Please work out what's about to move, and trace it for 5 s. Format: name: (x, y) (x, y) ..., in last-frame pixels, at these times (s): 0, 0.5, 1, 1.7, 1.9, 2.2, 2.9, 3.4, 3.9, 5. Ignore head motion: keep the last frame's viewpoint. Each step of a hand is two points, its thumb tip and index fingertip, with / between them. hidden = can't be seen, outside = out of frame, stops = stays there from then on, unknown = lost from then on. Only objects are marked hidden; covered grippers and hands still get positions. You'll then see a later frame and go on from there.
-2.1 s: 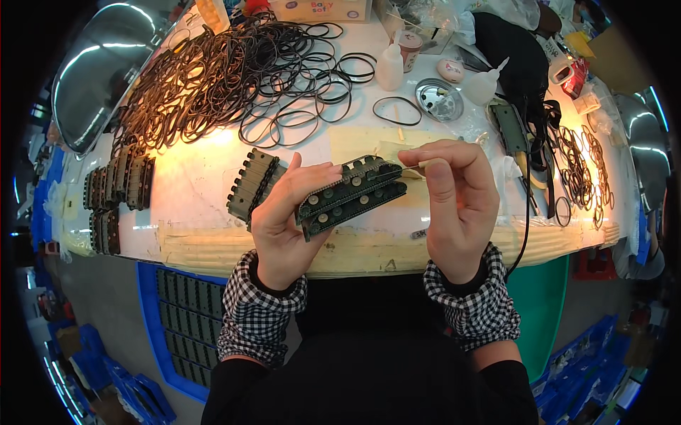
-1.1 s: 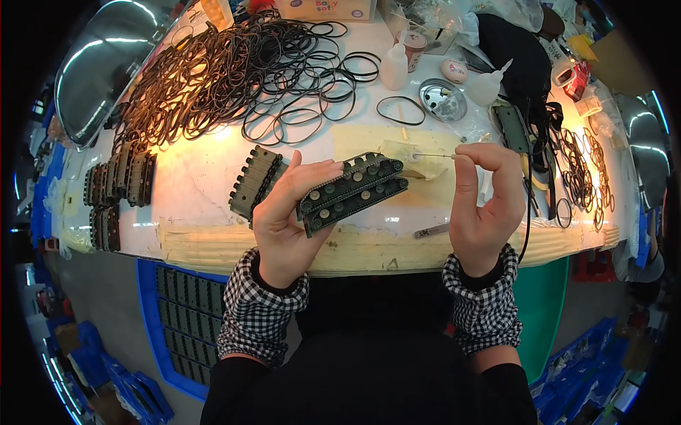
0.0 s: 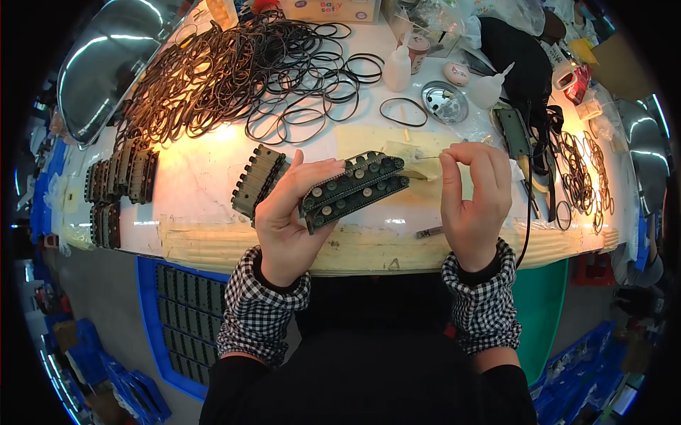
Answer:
stack of two green toy tank chassis: hidden (354, 191) (345, 185) (360, 197) stops
thin glue applicator needle: (430, 157) (429, 163) (443, 162) (380, 174) (380, 172) (399, 163) (397, 174) (371, 177) (429, 153) (444, 149)
right hand: (451, 158)/(456, 155) (446, 158)/(451, 152) (464, 154)/(460, 150) (398, 166)/(398, 164) (396, 163)/(395, 163) (422, 154)/(418, 153) (415, 168)/(418, 165) (393, 170)/(394, 167) (451, 149)/(456, 149) (468, 147)/(469, 147)

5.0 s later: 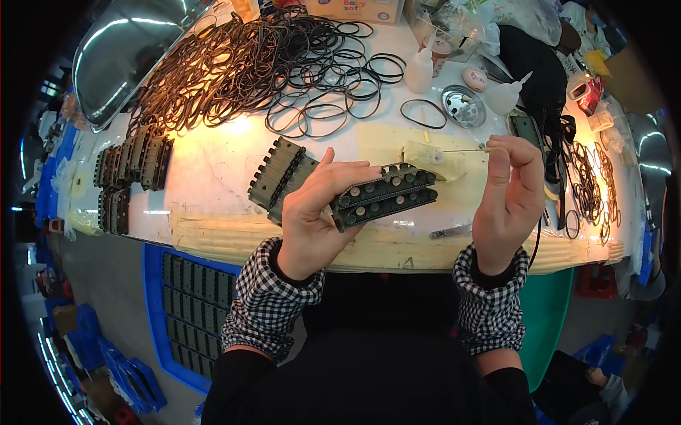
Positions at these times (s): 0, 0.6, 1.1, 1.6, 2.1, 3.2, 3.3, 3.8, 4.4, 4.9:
stack of two green toy tank chassis: (383, 195) (382, 195) (382, 195) (381, 195) (376, 194) (494, 262) (594, 262) (519, 280) stops
thin glue applicator needle: (465, 151) (415, 189) (404, 192) (460, 170) (443, 153) stops
left hand: (374, 213)/(376, 175) (371, 211)/(375, 173) (370, 210)/(374, 174) (365, 210)/(371, 174) (361, 204)/(365, 170) (447, 309)/(451, 217) (456, 317)/(456, 215) (433, 290)/(431, 217) (420, 269)/(417, 207) (409, 269)/(410, 209)
right hand: (488, 150)/(488, 151) (435, 180)/(439, 179) (425, 181)/(429, 180) (490, 165)/(486, 163) (454, 157)/(459, 153) (510, 266)/(537, 231) (570, 271)/(600, 250) (514, 278)/(529, 276) (524, 275)/(531, 274) (527, 270)/(533, 268)

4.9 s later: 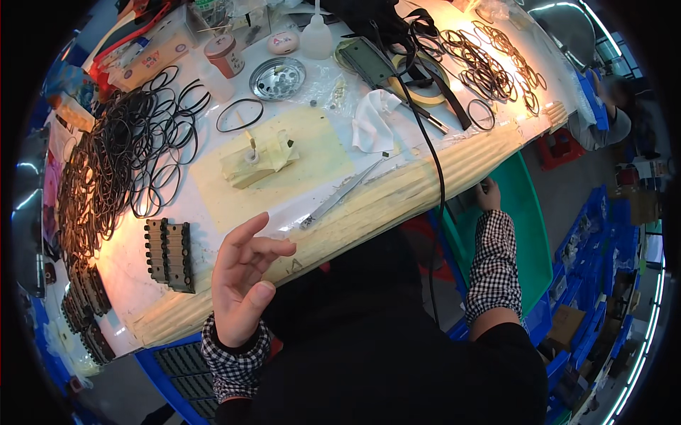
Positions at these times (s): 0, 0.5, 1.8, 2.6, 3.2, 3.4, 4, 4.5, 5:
stack of three green toy tank chassis: (94, 289) (94, 289) (136, 270) (225, 258) (242, 260) (241, 261) (240, 253) (227, 255) (223, 262)
left hand: (270, 285)/(264, 217) (164, 261)/(151, 264) (149, 285)/(119, 257) (240, 287)/(206, 233) (255, 282)/(224, 236) (254, 280)/(222, 237) (249, 274)/(220, 229) (243, 287)/(202, 226) (243, 271)/(202, 236)
right hand: (474, 181)/(480, 175) (554, 166)/(549, 162) (456, 212)/(429, 149) (261, 268)/(221, 209) (276, 260)/(238, 221) (273, 263)/(238, 218) (283, 255)/(249, 213) (270, 261)/(229, 211) (262, 264)/(225, 214)

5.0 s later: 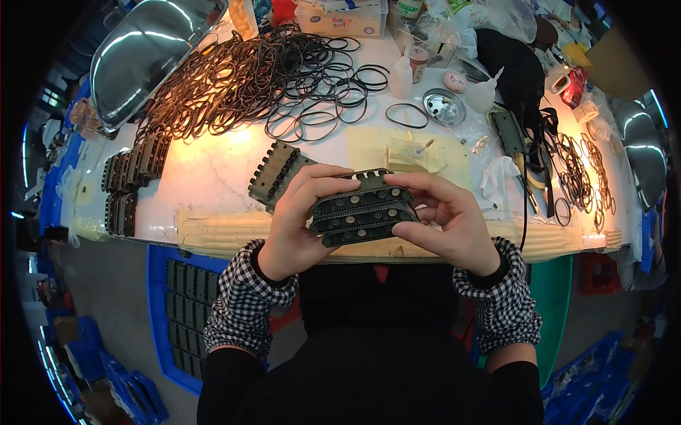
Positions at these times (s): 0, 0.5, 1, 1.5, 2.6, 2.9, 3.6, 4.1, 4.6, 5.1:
thin glue applicator needle: (428, 145) (428, 145) (428, 145) (428, 145) (424, 147) (436, 147) (410, 155) (432, 148) (410, 169) (420, 162)
stack of three green toy tank chassis: (362, 210) (365, 221) (356, 210) (355, 206) (353, 183) (358, 190) stops
left hand: (360, 230)/(355, 181) (361, 239)/(359, 194) (356, 232)/(347, 183) (357, 229)/(344, 177) (356, 202)/(339, 157) (358, 210)/(342, 161) (364, 211)/(350, 170) stops
right hand: (396, 229)/(386, 176) (404, 209)/(391, 186) (386, 241)/(386, 174) (392, 226)/(389, 165) (430, 149)/(435, 145) (451, 147)/(454, 140) (436, 150)/(427, 145) (447, 149)/(450, 146) (431, 167)/(425, 162) (441, 159)/(436, 156)

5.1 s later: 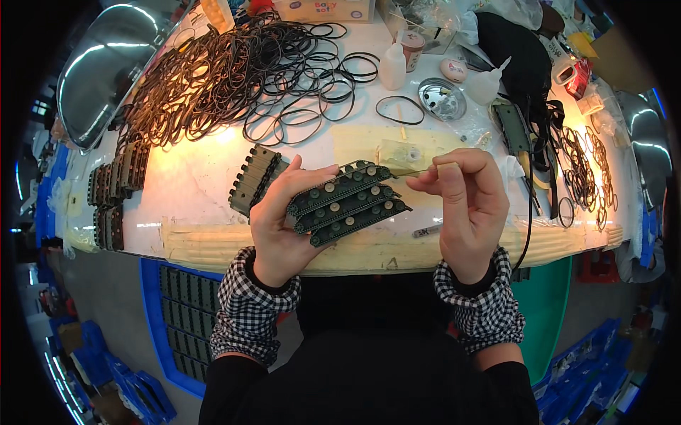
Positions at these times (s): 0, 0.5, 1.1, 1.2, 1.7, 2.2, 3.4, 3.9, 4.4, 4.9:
thin glue applicator needle: (415, 171) (414, 181) (407, 185) (432, 163) (428, 155) (386, 174) (404, 177) (379, 178) (375, 180) (370, 182)
right hand: (440, 168)/(435, 164) (446, 175)/(444, 168) (440, 176)/(434, 173) (449, 167)/(448, 163) (448, 157)/(452, 152) (404, 168)/(405, 164) (419, 174)/(424, 169) (397, 177)/(401, 170) unknown

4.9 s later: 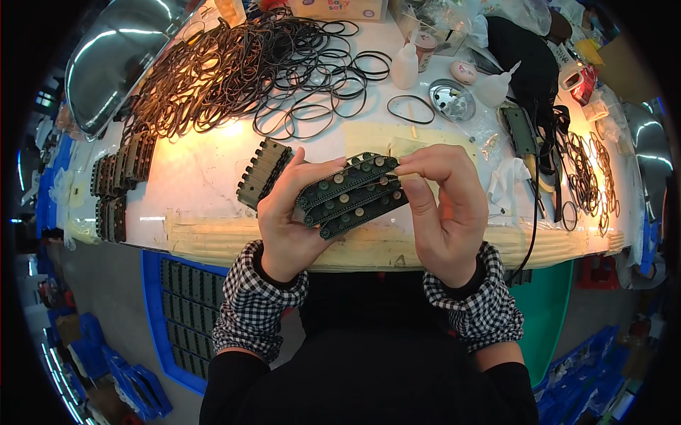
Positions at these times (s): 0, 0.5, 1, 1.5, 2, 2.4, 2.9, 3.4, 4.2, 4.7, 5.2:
thin glue applicator needle: (383, 177) (445, 150) (431, 176) (392, 184) (444, 151) (428, 169) (358, 174) (411, 151) (366, 188) (363, 188) (433, 154)
right hand: (401, 179)/(406, 169) (462, 154)/(464, 151) (457, 172)/(459, 170) (414, 179)/(414, 177) (461, 155)/(464, 153) (445, 168)/(452, 162) (375, 170)/(377, 164) (436, 148)/(436, 146) (385, 183)/(390, 178) (382, 180)/(390, 176) (451, 157)/(454, 153)

